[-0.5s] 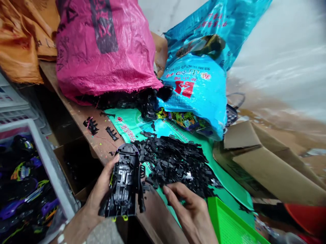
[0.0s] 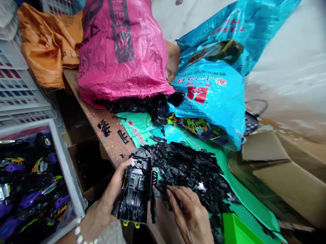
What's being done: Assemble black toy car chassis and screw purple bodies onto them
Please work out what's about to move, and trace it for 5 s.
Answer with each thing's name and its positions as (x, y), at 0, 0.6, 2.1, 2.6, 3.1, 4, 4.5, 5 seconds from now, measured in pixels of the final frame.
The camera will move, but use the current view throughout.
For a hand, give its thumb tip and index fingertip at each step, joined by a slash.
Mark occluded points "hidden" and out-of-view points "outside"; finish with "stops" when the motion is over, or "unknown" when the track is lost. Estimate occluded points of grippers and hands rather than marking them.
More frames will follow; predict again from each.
black toy car chassis: (136, 184) (136, 183) (135, 185) (122, 172) (123, 174) (144, 183) (165, 206) (191, 235)
small black plastic part: (158, 139) (158, 139) (158, 139) (158, 139) (158, 139) (179, 189) outside outside
right hand: (172, 193)/(167, 190) (167, 187)/(163, 185) (169, 192)/(163, 190) (166, 157)/(162, 157) (157, 141)/(159, 141) (185, 185)/(182, 187) outside outside

